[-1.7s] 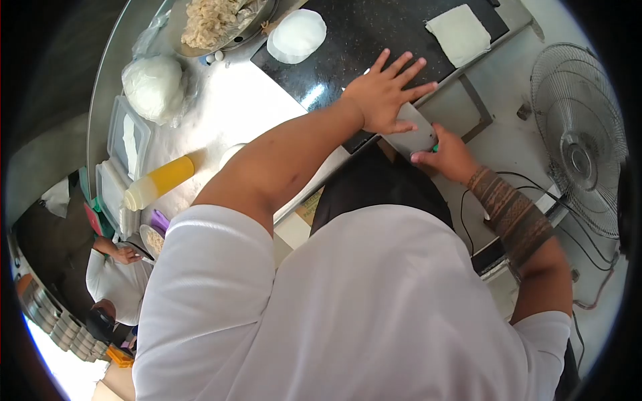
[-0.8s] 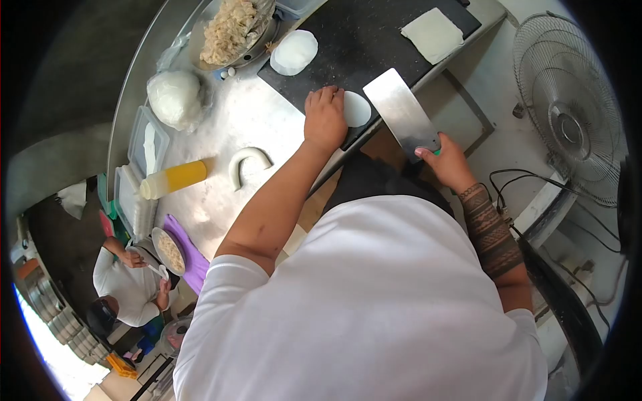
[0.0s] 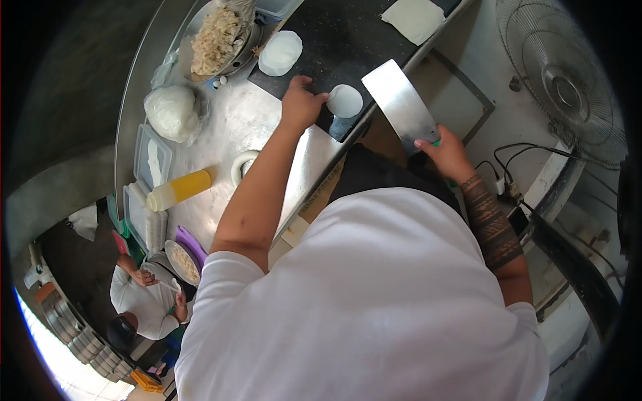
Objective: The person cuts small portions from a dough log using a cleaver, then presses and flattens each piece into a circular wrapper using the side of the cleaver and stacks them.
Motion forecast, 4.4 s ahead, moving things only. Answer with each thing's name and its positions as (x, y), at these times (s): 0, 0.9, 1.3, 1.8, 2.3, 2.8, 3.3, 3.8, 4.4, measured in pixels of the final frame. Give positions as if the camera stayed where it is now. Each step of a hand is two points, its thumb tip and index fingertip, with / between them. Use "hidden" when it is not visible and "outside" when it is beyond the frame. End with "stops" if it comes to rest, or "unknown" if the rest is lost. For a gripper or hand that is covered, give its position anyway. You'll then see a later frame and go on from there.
steel cleaver with green handle: (401, 105) (378, 103) (375, 118) (372, 83) (380, 68) (389, 74) (401, 109) (358, 92) (371, 118)
white dough piece / wrapper: (344, 101) (336, 90) (336, 90) (336, 90) (336, 90) (336, 90) (337, 99) (337, 98) (285, 36)
left hand: (324, 97)/(307, 83) (388, 89)/(391, 52) (381, 119)/(398, 80) (377, 78)/(391, 41) (378, 47)/(383, 19) (390, 57)/(395, 26) (342, 82)/(337, 74) (339, 87)/(333, 78) (267, 37)/(264, 37)
right hand: (417, 142)/(426, 131) (393, 126)/(405, 104) (384, 145)/(395, 117) (379, 109)/(393, 89) (390, 91)/(401, 68) (400, 94)/(406, 77) (433, 139)/(439, 121) (371, 123)/(384, 108) (393, 154)/(404, 140)

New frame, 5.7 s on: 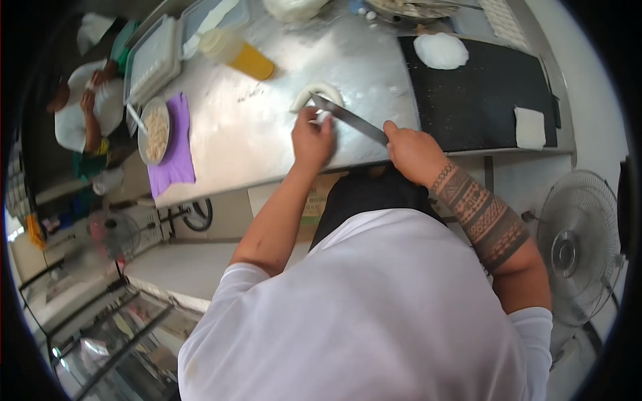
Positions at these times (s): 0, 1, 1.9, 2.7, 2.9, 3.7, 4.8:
steel cleaver with green handle: (353, 120) (540, 147) (456, 152) (458, 159) (470, 159) (486, 133) (482, 153)
white dough piece / wrapper: (323, 117) hidden hidden hidden (479, 125) stops
left hand: (328, 118)/(317, 110) (481, 166)/(499, 139) (465, 148)/(487, 129) (464, 154)/(494, 142) (477, 156)/(504, 144) (491, 131)/(516, 116) (491, 146)/(515, 136)
right hand: (393, 146)/(394, 136) (531, 178)/(528, 184) (456, 178)/(462, 166) (455, 182)/(465, 170) (464, 180)/(476, 170) (481, 154)/(491, 148) (476, 173)/(483, 165)

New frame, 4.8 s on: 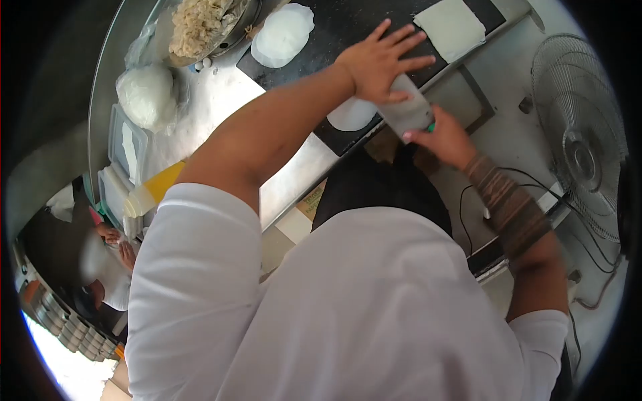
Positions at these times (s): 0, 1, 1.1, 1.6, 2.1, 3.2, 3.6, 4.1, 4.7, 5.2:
steel cleaver with green handle: (403, 107) (373, 71) (355, 109) (379, 139) (356, 125) (292, 138) (411, 123) (485, 44) (404, 102) (393, 149)
white dough piece / wrapper: (350, 113) (334, 112) (334, 119) (305, 14) stops
white dough piece / wrapper: hidden hidden hidden hidden hidden (247, 186) (343, 119) (344, 116) stops
left hand: (409, 92)/(431, 58) (323, 93)/(320, 77) (327, 94)/(325, 77) (281, 4)/outside (257, 161)/(231, 165) (254, 188)/(241, 178) (344, 123)/(345, 116) (409, 136)/(411, 82) (353, 52)/(326, 18) (396, 139)/(411, 96)
right hand: (407, 137)/(419, 112) (389, 111)/(403, 94) (370, 146)/(385, 126) (397, 182)/(409, 165) (385, 164)/(389, 150) (336, 167)/(342, 154) (409, 166)/(414, 162) (489, 97)/(485, 100) (424, 147)/(427, 131) (404, 173)/(407, 153)

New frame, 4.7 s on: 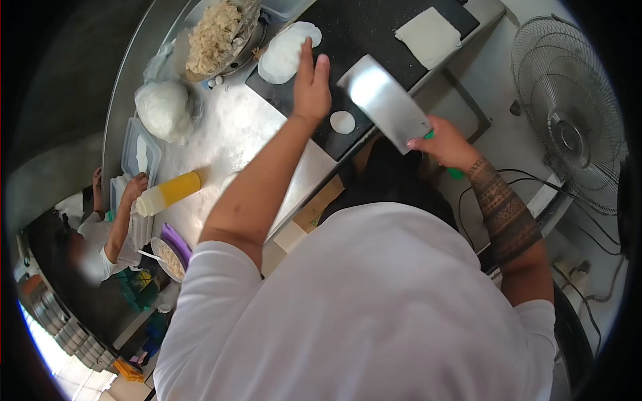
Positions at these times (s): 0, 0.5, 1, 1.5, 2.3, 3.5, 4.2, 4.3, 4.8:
steel cleaver with green handle: (387, 104) (382, 150) (362, 106) (372, 98) (368, 122) (384, 72) (350, 90) (345, 129) (375, 151)
white dough piece / wrapper: (342, 122) (342, 122) (342, 122) (342, 122) (342, 122) (342, 122) (330, 112) (328, 117) (309, 29)
left hand: (337, 62)/(315, 37) (384, 139)/(393, 99) (366, 92)/(378, 59) (374, 84)/(387, 49) (373, 110)/(393, 74) (372, 42)/(362, 12) (323, 100)/(317, 87) (328, 99)/(323, 82) (284, 26)/(280, 15)
right hand: (408, 142)/(412, 130) (395, 172)/(398, 155) (371, 128)/(383, 111) (382, 120)/(395, 99) (375, 150)/(380, 127) (396, 93)/(410, 77) (367, 123)/(381, 107) (358, 155)/(371, 136) (392, 188)/(403, 174)

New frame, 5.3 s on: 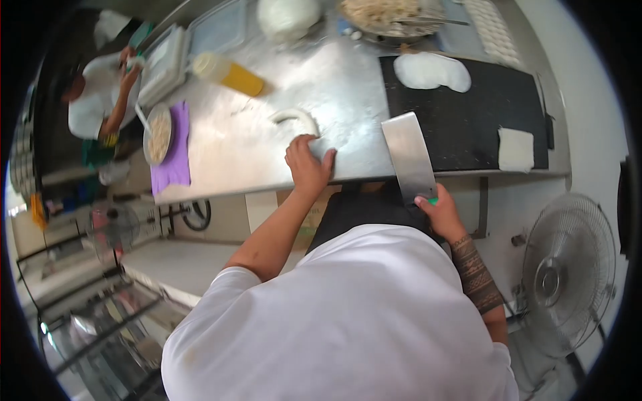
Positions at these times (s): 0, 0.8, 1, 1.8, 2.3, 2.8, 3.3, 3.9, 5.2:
steel cleaver with green handle: (410, 158) (295, 139) (304, 135) (445, 189) (541, 153) (444, 169) (441, 184) (439, 185) (457, 180)
white dough piece / wrapper: hidden (283, 147) (280, 144) (438, 157) hidden hidden hidden hidden (457, 148)
left hand: (330, 150)/(314, 137) (300, 148)/(291, 142) (295, 146)/(288, 139) (425, 163)/(439, 147) unknown
right hand: (417, 199)/(423, 186) (339, 148)/(337, 144) (343, 154)/(348, 145) (432, 214)/(434, 217) (523, 172)/(515, 177) (441, 200)/(449, 187) (439, 205)/(450, 194) (431, 206)/(448, 194) (447, 199)/(461, 191)

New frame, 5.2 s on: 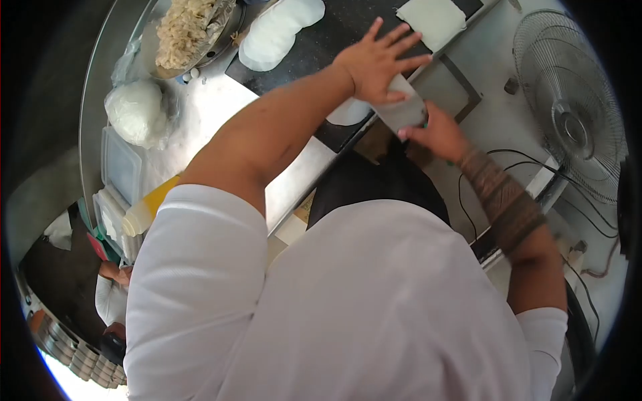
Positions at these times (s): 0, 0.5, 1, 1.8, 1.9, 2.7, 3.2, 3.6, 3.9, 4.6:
steel cleaver with green handle: (398, 106) (379, 131) (395, 67) (358, 122) (367, 123) (334, 124) (224, 215) (228, 211) (323, 107) (441, 41)
white dough piece / wrapper: (347, 112) (347, 112) (347, 112) (341, 81) (353, 53) (305, 4) stops
white dough piece / wrapper: hidden hidden hidden hidden hidden hidden (236, 203) (235, 209) (256, 178) hidden
left hand: (403, 93)/(428, 59) (387, 120)/(409, 81) (382, 28)/(367, 6) (335, 67)/(331, 44) (338, 43)/(333, 17) (246, 180)/(226, 188) (244, 201)/(234, 207) (239, 206)/(231, 211) (262, 180)/(249, 175) (407, 114)/(394, 59)
right hand: (403, 135)/(412, 110) (385, 160)/(396, 131) (410, 102)/(424, 86) (387, 157)/(399, 138) (397, 163)/(408, 143) (375, 155)/(373, 133) (255, 197)/(251, 192) (262, 198)/(256, 193) (355, 144)/(362, 127) (455, 90)/(458, 89)

